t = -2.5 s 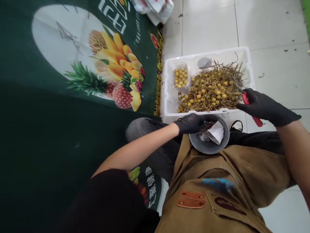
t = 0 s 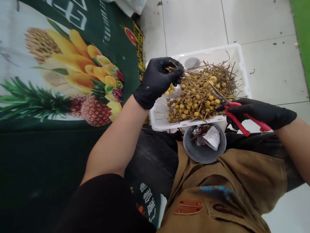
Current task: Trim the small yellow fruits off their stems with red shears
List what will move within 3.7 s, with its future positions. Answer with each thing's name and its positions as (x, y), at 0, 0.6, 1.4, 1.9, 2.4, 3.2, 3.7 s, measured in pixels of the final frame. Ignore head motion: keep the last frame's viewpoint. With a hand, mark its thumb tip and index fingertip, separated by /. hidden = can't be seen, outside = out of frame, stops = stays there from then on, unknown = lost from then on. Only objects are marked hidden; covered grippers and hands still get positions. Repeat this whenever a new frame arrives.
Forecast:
red-handled shears: (232, 109) (233, 113) (232, 110) (230, 113) (216, 114) (245, 110) (230, 123)
twiggy longan branch: (188, 75) (187, 80) (189, 84) (186, 77) (191, 70) (179, 99) (178, 98)
left hand: (191, 69)/(181, 73) (185, 75)/(178, 74) (184, 82)/(180, 80) (182, 71)/(176, 74) (184, 69)/(182, 72) (172, 96)/(168, 97) (173, 94)/(169, 94)
right hand: (221, 111)/(228, 115) (222, 114)/(227, 117) (220, 107)/(230, 115) (218, 109)/(228, 119) (210, 110)/(209, 120) (233, 109)/(242, 122) (222, 119)/(225, 130)

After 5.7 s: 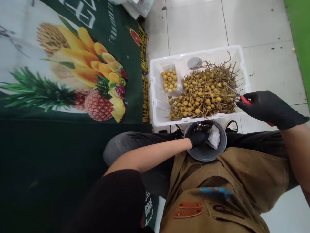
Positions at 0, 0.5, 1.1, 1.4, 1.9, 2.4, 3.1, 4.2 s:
red-handled shears: (245, 100) (244, 100) (241, 100) (242, 99) (249, 95) (232, 109) (228, 105) (224, 101)
long forked longan branch: hidden hidden (200, 95) (202, 91) (204, 83) (205, 77) (202, 74) hidden
right hand: (236, 102)/(245, 109) (234, 103)/(242, 109) (232, 103)/(240, 107) (232, 102)/(240, 106) (240, 98)/(248, 102) (228, 111)/(226, 105) (227, 106)/(227, 102) (227, 100)/(225, 94)

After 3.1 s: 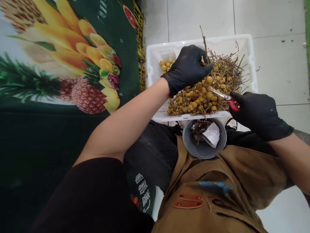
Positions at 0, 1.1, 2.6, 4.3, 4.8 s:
red-handled shears: (233, 104) (230, 99) (226, 97) (223, 106) (219, 104)
long forked longan branch: (208, 66) hidden (210, 73) (208, 64) (211, 68)
right hand: (233, 104)/(232, 100) (233, 98)/(232, 91) (227, 97)/(230, 98) (223, 108)/(223, 108) (219, 105)/(222, 108)

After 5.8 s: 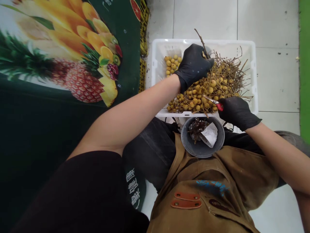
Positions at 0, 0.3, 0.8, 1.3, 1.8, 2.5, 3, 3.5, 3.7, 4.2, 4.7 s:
red-handled shears: (219, 106) (222, 105) (217, 101) (230, 107) (238, 100) (229, 97) (231, 92) (234, 91) (231, 90) (229, 99) (224, 98)
long forked longan branch: (208, 64) (207, 63) (210, 65) (201, 64) (201, 66) (202, 67) (204, 69) (198, 60) (198, 60) (196, 63) (197, 63)
right hand: (220, 106)/(221, 108) (224, 106)/(225, 105) (221, 102)/(221, 102) (230, 109)/(230, 107) (237, 102)/(236, 101) (232, 100)/(232, 101) (231, 96)/(230, 90) (235, 94)/(234, 85) (231, 92)/(231, 85) (229, 100)/(226, 93) (228, 100)/(225, 98)

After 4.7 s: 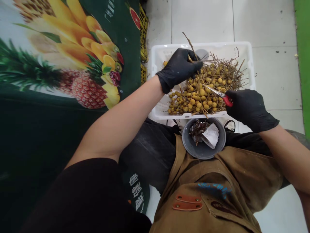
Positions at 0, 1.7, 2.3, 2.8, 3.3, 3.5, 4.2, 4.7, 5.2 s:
red-handled shears: (227, 100) (223, 105) (252, 101) (223, 112) (216, 113) (220, 112) (219, 111) (217, 110) (225, 108)
long forked longan branch: (198, 67) (201, 69) (203, 127) hidden hidden hidden hidden hidden hidden
short-stemmed longan cluster: hidden hidden hidden (189, 99) (194, 94) (195, 89) (196, 80) (198, 79) (195, 75)
left hand: (202, 64)/(200, 68) (207, 68)/(203, 71) (202, 141)/(210, 129) (188, 103)/(187, 98) (193, 94)/(190, 90) (196, 91)/(191, 86) (201, 83)/(193, 79) (206, 79)/(195, 78) (199, 73)/(192, 74)
right hand: (231, 102)/(228, 100) (227, 106)/(224, 102) (248, 105)/(245, 92) (213, 114)/(218, 120) (205, 114)/(213, 120) (207, 112)/(217, 119) (212, 106)/(212, 117) (210, 103)/(212, 115) (214, 102)/(221, 113)

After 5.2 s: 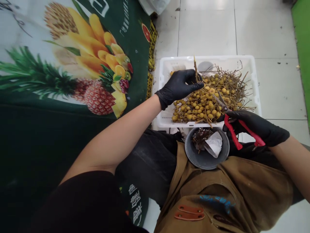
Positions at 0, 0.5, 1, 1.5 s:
short-stemmed longan cluster: (202, 86) (202, 88) (203, 88) (204, 95)
left hand: (207, 84)/(198, 85) (206, 86)/(200, 83) (208, 88)/(204, 83) (207, 94)/(210, 92)
right hand: (221, 113)/(227, 123) (217, 111)/(226, 123) (222, 109)/(230, 120) (220, 107)/(223, 118)

